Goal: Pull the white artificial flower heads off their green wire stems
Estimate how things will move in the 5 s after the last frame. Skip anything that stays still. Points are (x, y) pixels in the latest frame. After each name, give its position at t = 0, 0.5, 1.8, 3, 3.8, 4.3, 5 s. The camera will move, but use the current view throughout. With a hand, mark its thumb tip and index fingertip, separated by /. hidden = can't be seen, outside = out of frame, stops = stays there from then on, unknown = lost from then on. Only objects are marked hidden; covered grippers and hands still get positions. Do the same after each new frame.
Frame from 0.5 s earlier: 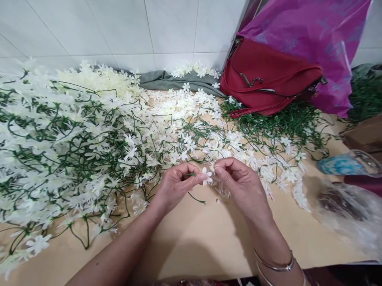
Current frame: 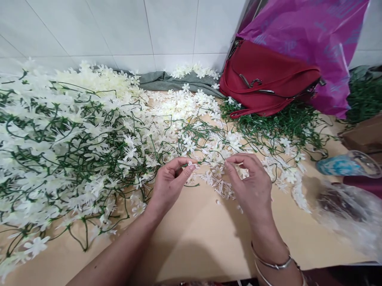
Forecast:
green wire stem: (206, 163) (198, 163) (199, 164) (196, 162) (198, 162) (199, 162) (187, 165)
white flower head: hidden hidden (198, 170) (203, 165) (206, 172) (214, 168) (197, 190)
left hand: (196, 166)/(195, 165) (189, 158)/(186, 158) (199, 170)/(199, 171) (202, 168)/(200, 174) (201, 173)/(205, 173) (189, 168)/(199, 155) (192, 167)/(199, 150)
right hand: (228, 162)/(227, 162) (202, 175)/(195, 172) (207, 171)/(204, 171) (206, 168)/(208, 171) (209, 170)/(206, 168) (213, 167)/(218, 168) (197, 185)/(197, 187)

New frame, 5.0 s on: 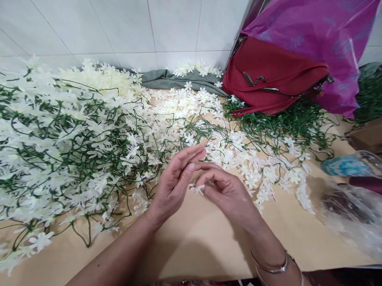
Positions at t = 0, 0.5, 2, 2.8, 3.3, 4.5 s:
green wire stem: (190, 163) (191, 161) (206, 168) (207, 178) (206, 179) (195, 160)
white flower head: (199, 188) hidden (216, 173) (214, 177) (211, 178) hidden
left hand: (195, 166)/(202, 148) (198, 169)/(203, 148) (199, 172)/(207, 164) (203, 179)/(209, 182) (204, 179)/(205, 184) (185, 159)/(175, 142)
right hand: (199, 183)/(199, 185) (189, 189)/(189, 196) (214, 172)/(213, 170) (213, 178)/(216, 182) (208, 178)/(212, 182) (201, 183)/(201, 181)

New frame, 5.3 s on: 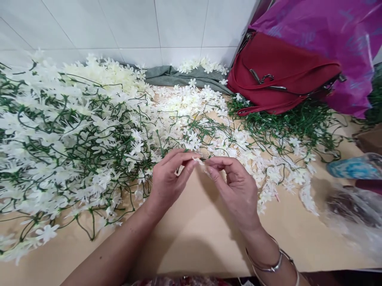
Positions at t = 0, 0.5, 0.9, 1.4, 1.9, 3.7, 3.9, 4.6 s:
green wire stem: (202, 159) (202, 160) (203, 158) hidden hidden hidden (222, 255) (180, 227)
white flower head: hidden hidden (203, 163) (209, 167) (229, 172) hidden hidden (211, 196)
left hand: (196, 161)/(200, 161) (193, 159)/(193, 153) (199, 164)/(203, 159) (203, 170)/(211, 167) (202, 166)/(211, 161) (232, 231)/(304, 213) (224, 205)/(241, 201) (183, 195)/(186, 198)
right hand: (210, 169)/(208, 164) (195, 176)/(189, 178) (206, 167)/(211, 169) (207, 167)/(209, 160) (233, 171)/(234, 175) (227, 193)/(219, 205) (231, 202)/(225, 218) (212, 193)/(208, 185)

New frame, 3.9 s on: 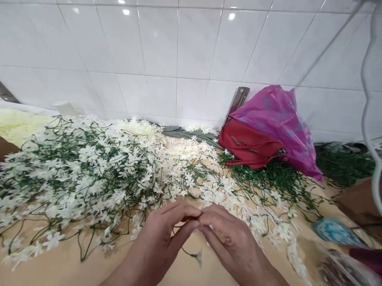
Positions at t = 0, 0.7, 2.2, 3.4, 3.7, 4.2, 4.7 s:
green wire stem: (189, 253) (165, 237) (171, 221) (172, 222) hidden hidden hidden
white flower head: hidden (189, 214) (178, 214) (177, 212) hidden hidden hidden
left hand: (195, 219)/(205, 216) (172, 211)/(174, 217) (173, 213)/(175, 220) (173, 213)/(174, 219) (155, 194)/(147, 175) (178, 223)/(186, 217) (188, 196)/(193, 193)
right hand: (202, 221)/(196, 231) (190, 210)/(189, 207) (175, 211)/(183, 211) (173, 208)/(180, 206) (213, 201)/(215, 198) (200, 216)/(197, 223) (215, 208)/(216, 205)

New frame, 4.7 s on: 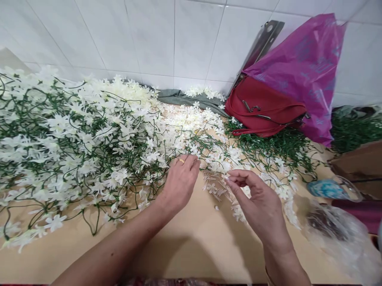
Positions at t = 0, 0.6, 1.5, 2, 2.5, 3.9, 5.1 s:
white flower head: hidden hidden (196, 166) (199, 174) (201, 174) (199, 175) (201, 177)
left hand: (196, 169)/(201, 165) (207, 173)/(209, 173) (198, 168)/(196, 170) (203, 176)/(202, 179) (199, 181)/(203, 176) (194, 175)/(192, 177) (195, 178)/(193, 171)
right hand: (229, 180)/(229, 177) (229, 177)/(228, 176) (220, 175)/(218, 173) (210, 182)/(205, 182) (205, 180)/(207, 171) (203, 177)/(204, 177) (205, 177)/(205, 181)

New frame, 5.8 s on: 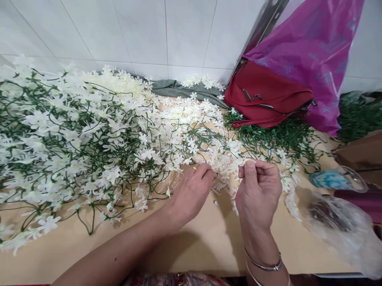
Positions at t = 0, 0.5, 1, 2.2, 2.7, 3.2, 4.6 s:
white flower head: (246, 162) (248, 162) (242, 161) (206, 172) (205, 170) (205, 171) (202, 165)
green wire stem: hidden hidden (206, 169) (191, 167) (192, 172) (191, 178) (188, 180)
left hand: (211, 179)/(215, 181) (217, 170)/(218, 172) (196, 157)/(199, 158) (195, 159)/(190, 161) (200, 166)/(193, 167) (201, 168)/(194, 168) (199, 170)/(201, 173)
right hand: (248, 160)/(252, 165) (252, 159)/(255, 165) (244, 159)/(247, 165) (208, 170)/(209, 172) (205, 172)/(207, 175) (205, 172)/(208, 176) (203, 170)/(205, 174)

